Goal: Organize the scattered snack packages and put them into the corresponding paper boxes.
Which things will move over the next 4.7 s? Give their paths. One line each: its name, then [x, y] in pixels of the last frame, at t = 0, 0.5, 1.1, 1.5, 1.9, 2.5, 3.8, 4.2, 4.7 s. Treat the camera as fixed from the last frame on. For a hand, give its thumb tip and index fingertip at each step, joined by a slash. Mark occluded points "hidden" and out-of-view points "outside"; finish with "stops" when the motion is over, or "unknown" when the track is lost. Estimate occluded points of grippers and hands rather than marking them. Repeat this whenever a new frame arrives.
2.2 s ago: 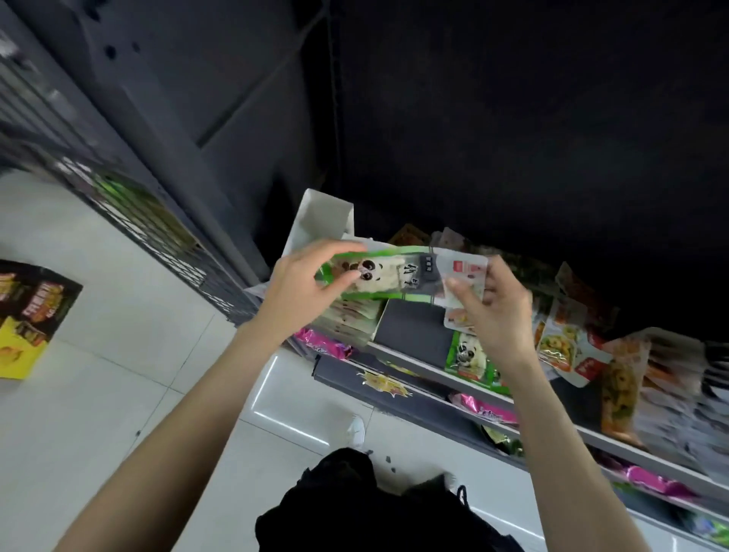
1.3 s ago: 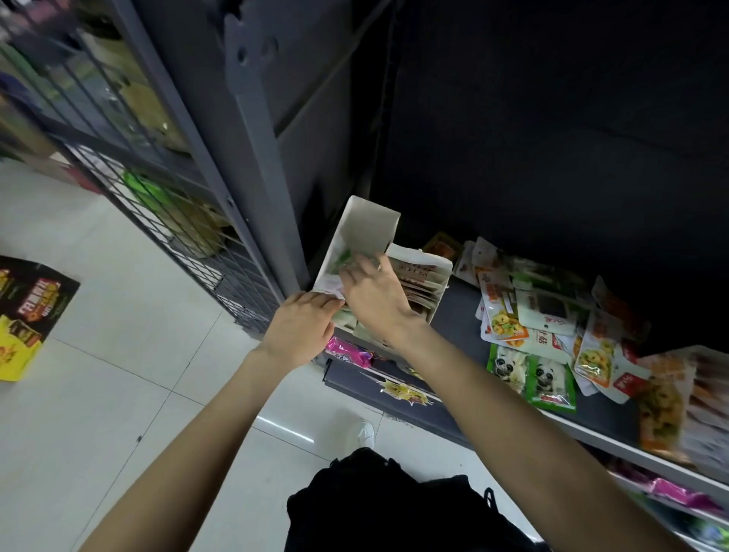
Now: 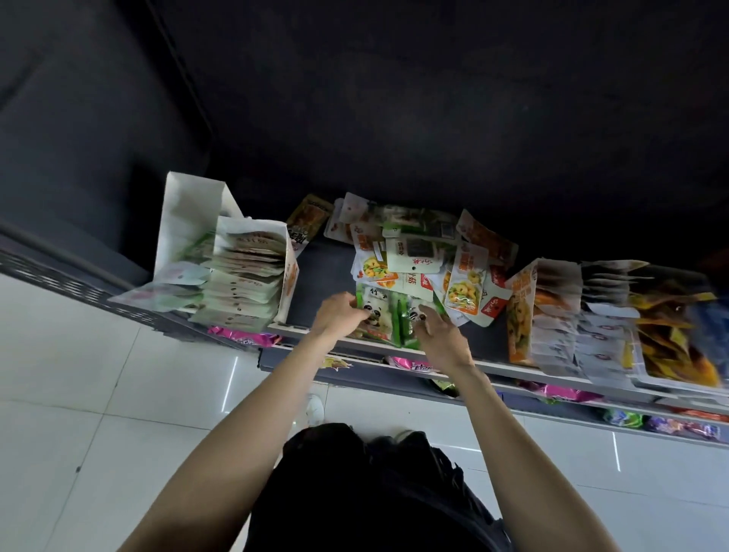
green panda snack packet: [378, 313] [300, 281] [188, 238] [180, 250] [182, 259] [182, 259] hidden hidden hidden
green panda snack packet: [417, 315] [417, 315] [417, 315] [417, 315] [417, 315] [418, 318] [169, 238] [173, 250] [182, 249]
left hand: [370, 310]/[361, 309] [248, 290]/[245, 276] [162, 311]/[165, 304] [146, 294]/[146, 291] [359, 327]/[356, 314] [418, 316]/[405, 318] [162, 317]/[171, 304] [142, 314]/[164, 290] [321, 288]/[327, 278]
right hand: [416, 319]/[419, 304] [310, 285]/[324, 257] [194, 224]/[176, 210] [181, 257]/[178, 249] [418, 333]/[414, 322] [443, 314]/[443, 316] [210, 229]/[182, 220] [175, 249]/[179, 244] [392, 302]/[388, 286]

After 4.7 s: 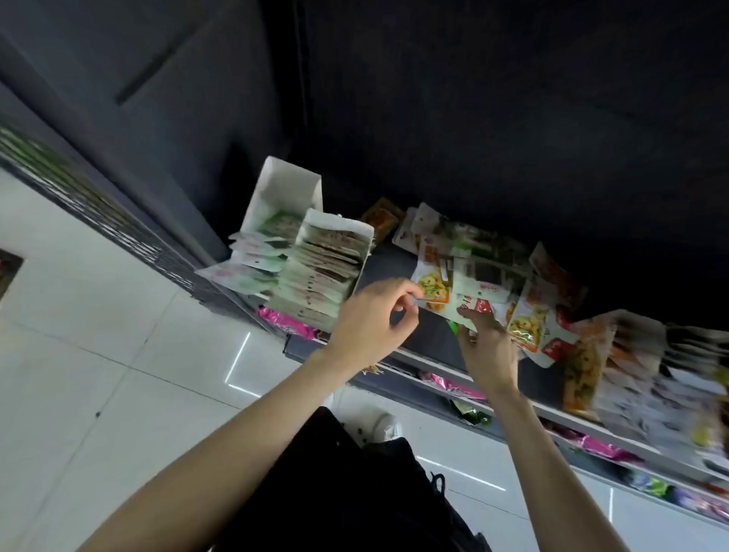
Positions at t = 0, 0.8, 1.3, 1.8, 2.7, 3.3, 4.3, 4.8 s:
pale enoki mushroom packet with red logo: [467, 305] [448, 328] [476, 330] [472, 249] [327, 230] [342, 236] stops
white and orange snack packet: [433, 277] [391, 289] [402, 305] [402, 305] [402, 305] [399, 302] [559, 388] outside
left hand: [414, 305]/[419, 295] [426, 340]/[407, 314] [454, 326]/[452, 278] [364, 258]/[361, 224] [327, 269]/[333, 260] [401, 322]/[385, 297] [515, 390]/[574, 362] [656, 374]/[659, 325]
right hand: [463, 328]/[461, 310] [464, 348]/[479, 339] [511, 328]/[508, 318] [503, 260]/[506, 257] [360, 239]/[344, 231] [456, 339]/[447, 322] [585, 391]/[595, 369] outside

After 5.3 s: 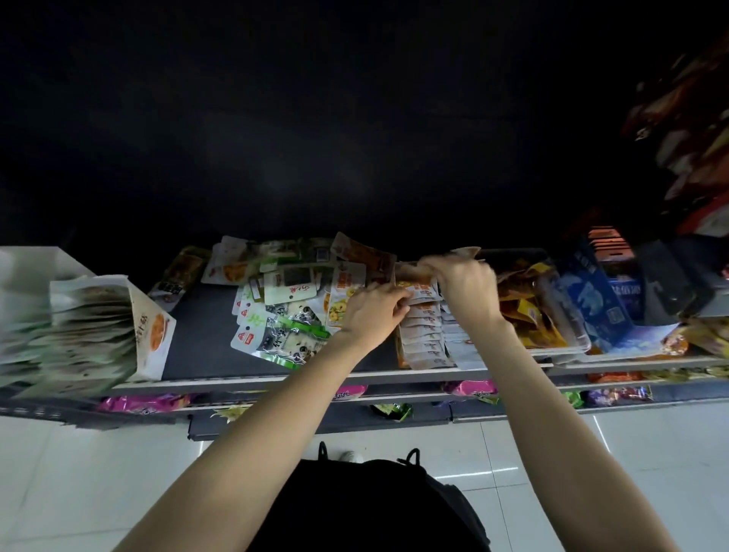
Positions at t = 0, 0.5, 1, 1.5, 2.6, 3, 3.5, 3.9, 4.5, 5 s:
green panda snack packet: [276, 343] [276, 343] [283, 341] [268, 312] [28, 298] [31, 316] [17, 316] stops
white and orange snack packet: [345, 294] [345, 294] [345, 294] [345, 294] [345, 294] [345, 294] [345, 294] [345, 294] [331, 307] [339, 327]
left hand: [409, 300]/[411, 287] [342, 313]/[338, 299] [259, 345]/[234, 330] [242, 321]/[240, 324] outside outside/[6, 349] outside [201, 332]/[194, 308] [326, 332]/[311, 325] [306, 333]/[312, 327]
right hand: [447, 271]/[424, 256] [421, 285]/[406, 266] [310, 355]/[301, 345] [268, 325]/[265, 267] [7, 283]/[10, 279] [29, 307]/[32, 311] [32, 315]/[14, 307] [304, 333]/[295, 310] [334, 352]/[329, 332] [346, 328]/[361, 290]

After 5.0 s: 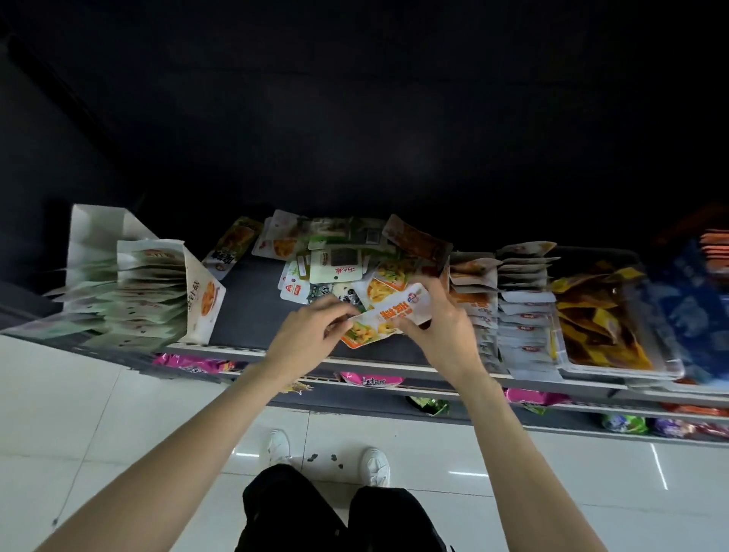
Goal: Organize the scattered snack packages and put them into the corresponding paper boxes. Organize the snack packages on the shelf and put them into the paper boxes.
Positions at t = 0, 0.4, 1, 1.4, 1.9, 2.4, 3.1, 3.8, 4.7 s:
white and orange snack packet: [385, 315] [534, 324] [476, 274] [475, 274] [478, 260] stops
white and orange snack packet: [385, 282] [385, 282] [385, 282] [385, 282] [389, 276] [389, 307] [413, 323] [520, 300] [479, 298]
left hand: [350, 318]/[357, 312] [433, 289]/[428, 256] [466, 272]/[472, 261] [461, 280]/[474, 263] [362, 324]/[350, 302] [368, 323]/[351, 306] [382, 325]/[382, 313] [478, 298]/[486, 271] [435, 303]/[427, 293]
right hand: [393, 318]/[414, 279] [564, 342]/[573, 335] [507, 311]/[487, 288] [496, 329]/[484, 313] [396, 316]/[386, 290] [381, 354]/[373, 339] [433, 322]/[440, 305] [564, 319]/[554, 303] [507, 319]/[485, 312]

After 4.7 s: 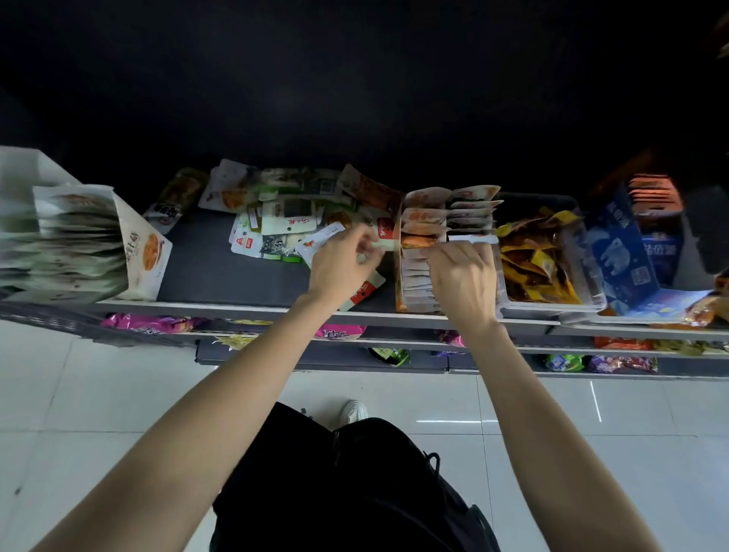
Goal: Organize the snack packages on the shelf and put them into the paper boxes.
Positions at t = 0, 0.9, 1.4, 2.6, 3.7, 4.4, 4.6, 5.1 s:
pale enoki mushroom packet with red logo: [336, 262] [316, 272] [295, 244] [16, 202] [78, 213] stops
green panda snack packet: [268, 245] [268, 245] [268, 245] [268, 245] [268, 245] [243, 264] [233, 267] [256, 244]
left hand: [382, 247]/[375, 239] [311, 260]/[305, 254] [308, 273]/[295, 248] [56, 254]/[61, 238] [158, 256]/[149, 247] [191, 263]/[194, 261] [181, 258]/[184, 254] [218, 262]/[200, 222]
right hand: [449, 260]/[430, 255] [352, 249]/[357, 251] [320, 236]/[321, 241] [65, 188]/[55, 183] [274, 257]/[261, 243] [305, 270]/[301, 238] [271, 261]/[268, 233] [271, 243]/[269, 229]

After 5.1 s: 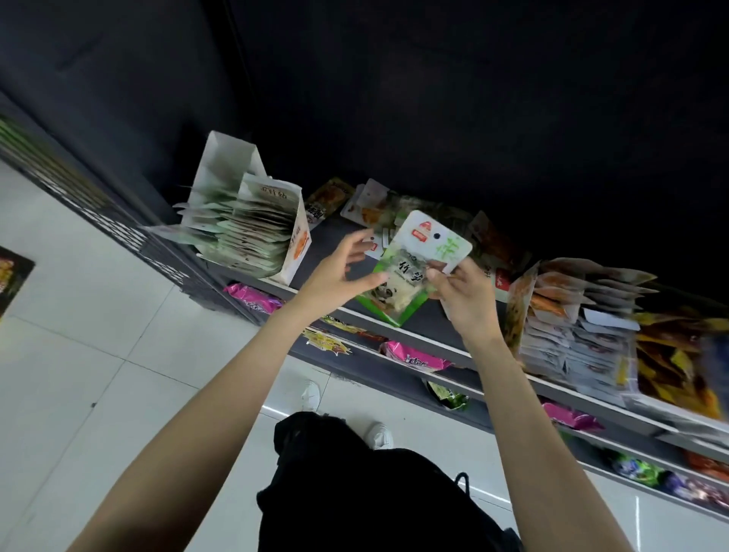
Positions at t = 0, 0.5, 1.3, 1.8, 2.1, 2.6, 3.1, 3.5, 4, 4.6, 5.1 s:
green panda snack packet: [412, 267] [418, 281] [211, 125] [213, 179] [213, 191] stops
white and orange snack packet: [496, 242] [496, 242] [496, 242] [496, 242] [496, 242] [496, 242] [496, 242] [496, 242] [436, 250] [442, 261] [450, 274]
green panda snack packet: [429, 214] [429, 214] [429, 214] [429, 214] [429, 214] [429, 214] [365, 227] [348, 234] stops
pale enoki mushroom packet with red logo: [419, 243] [419, 243] [419, 243] [419, 243] [419, 243] [419, 243] [379, 280] [334, 272] stops
pale enoki mushroom packet with red logo: [475, 276] [475, 276] [475, 276] [475, 276] [475, 276] [475, 276] [475, 276] [475, 276] [411, 320] [423, 307] hidden
left hand: [387, 276]/[378, 237] [376, 294]/[384, 271] [189, 218]/[199, 201] [188, 217]/[187, 210] [187, 173]/[175, 175] [352, 282]/[348, 258] [371, 286]/[365, 258] [370, 290]/[361, 261] [386, 287]/[380, 251] [404, 316]/[405, 264] [440, 296]/[438, 276]
right hand: [430, 271]/[431, 259] [449, 290]/[469, 272] [269, 138]/[253, 122] [232, 178]/[241, 185] [249, 190]/[252, 185] [413, 269]/[419, 243] [389, 302]/[390, 278] [437, 263]/[456, 246] [430, 287]/[432, 272] [462, 277]/[458, 266] [457, 302]/[476, 280]

